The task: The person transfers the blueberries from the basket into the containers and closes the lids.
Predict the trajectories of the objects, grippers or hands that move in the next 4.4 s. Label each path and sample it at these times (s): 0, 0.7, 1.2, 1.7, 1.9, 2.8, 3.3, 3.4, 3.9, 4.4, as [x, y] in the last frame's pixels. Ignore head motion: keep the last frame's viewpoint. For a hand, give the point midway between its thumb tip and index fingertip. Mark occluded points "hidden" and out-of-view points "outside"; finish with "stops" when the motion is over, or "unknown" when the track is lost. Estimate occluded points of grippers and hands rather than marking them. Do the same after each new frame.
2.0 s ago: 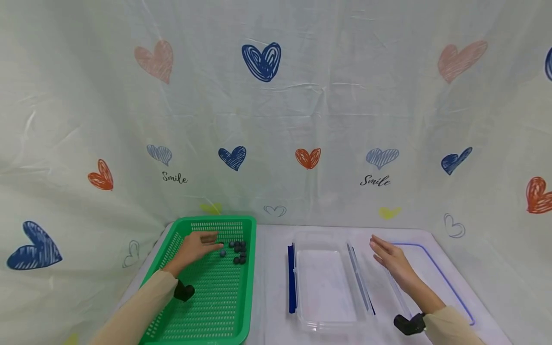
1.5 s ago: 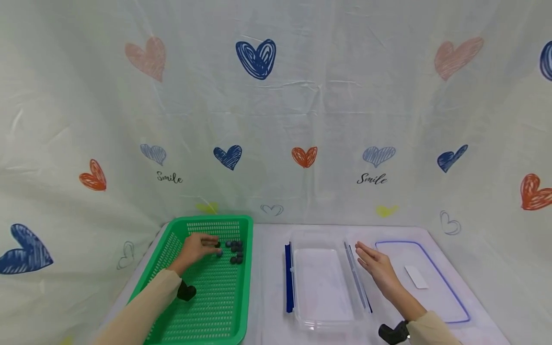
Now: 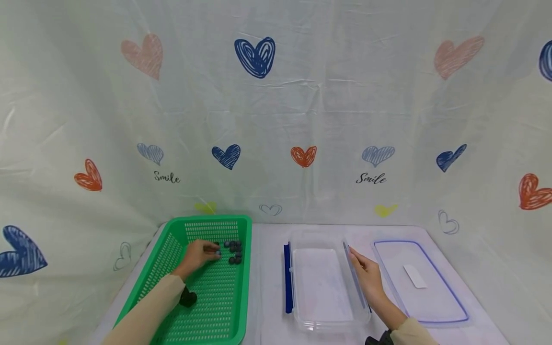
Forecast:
light blue blueberry: [218, 253] [217, 250] [219, 247] [225, 241] [226, 239] [240, 225] [256, 223] [258, 223] [276, 224] [297, 227]
left hand: [215, 254] [214, 251] [215, 247] [220, 242] [221, 240] [236, 227] [251, 225] [254, 225] [272, 226] [294, 229]

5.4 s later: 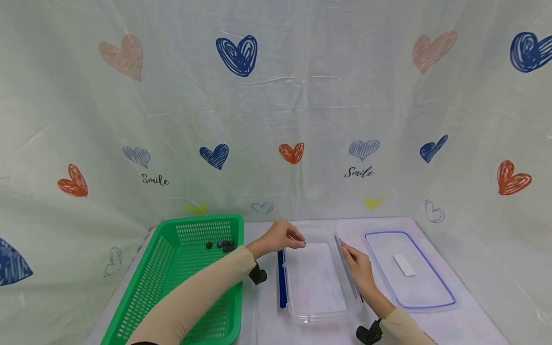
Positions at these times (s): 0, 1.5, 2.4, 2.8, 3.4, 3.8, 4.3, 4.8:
light blue blueberry: [304, 243] [303, 268] stops
left hand: [302, 247] [298, 242] [269, 221] [249, 218] [226, 226] [214, 232] [207, 240] [204, 244]

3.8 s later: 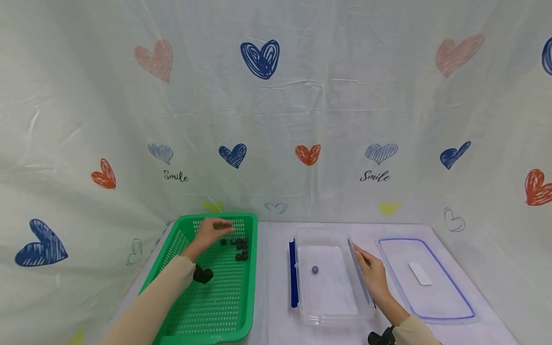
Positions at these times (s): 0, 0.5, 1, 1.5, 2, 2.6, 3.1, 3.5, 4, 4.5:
dark blueberry: [223, 241] [223, 241] [223, 241] [226, 240] [225, 239] [224, 240] [219, 239] [222, 232] [227, 224] [234, 219]
left hand: [229, 229] [222, 236] [219, 240] [218, 241] [219, 242] [218, 242] [213, 242] [216, 234] [220, 225] [228, 220]

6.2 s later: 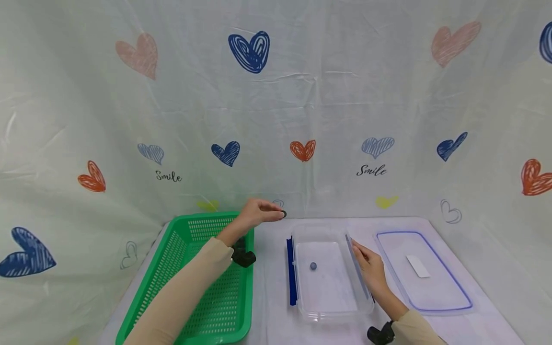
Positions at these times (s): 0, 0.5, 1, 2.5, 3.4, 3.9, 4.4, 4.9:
dark blueberry: [284, 214] [297, 222] [307, 229] [301, 244] stops
left hand: [280, 215] [294, 224] [305, 231] [306, 243] [290, 221] [268, 212] [250, 214] [239, 226]

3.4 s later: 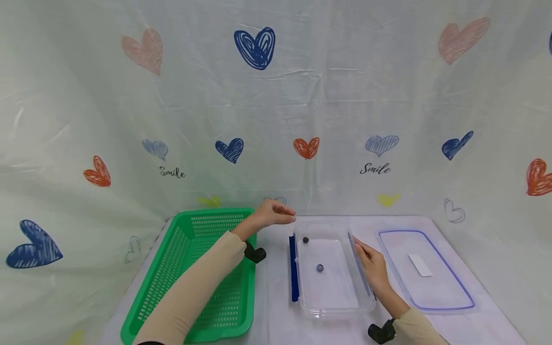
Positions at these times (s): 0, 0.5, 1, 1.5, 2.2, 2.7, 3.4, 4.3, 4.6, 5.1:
gray-blue blueberry: hidden hidden [238, 252] [238, 252] [238, 252] [238, 252] [238, 252] [240, 253] [238, 252] [230, 241]
left hand: [293, 218] [271, 209] [254, 211] [242, 222] [235, 240] [234, 248] [236, 254] [233, 256] [232, 254] [225, 244]

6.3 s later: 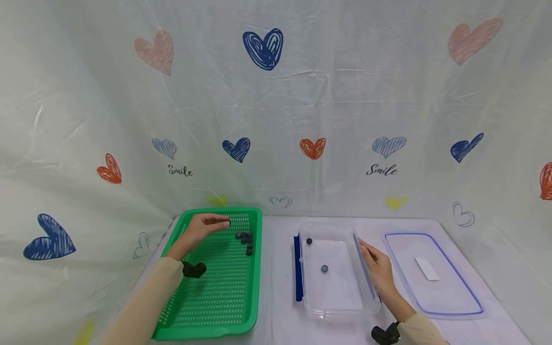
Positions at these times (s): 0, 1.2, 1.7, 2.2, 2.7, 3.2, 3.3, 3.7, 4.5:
gray-blue blueberry: [229, 221] [246, 209] [256, 205] [270, 203] [285, 205] [298, 207] [301, 207] [313, 213] [327, 224]
left hand: [223, 224] [239, 210] [250, 207] [265, 204] [280, 205] [294, 208] [298, 209] [310, 215] [325, 225]

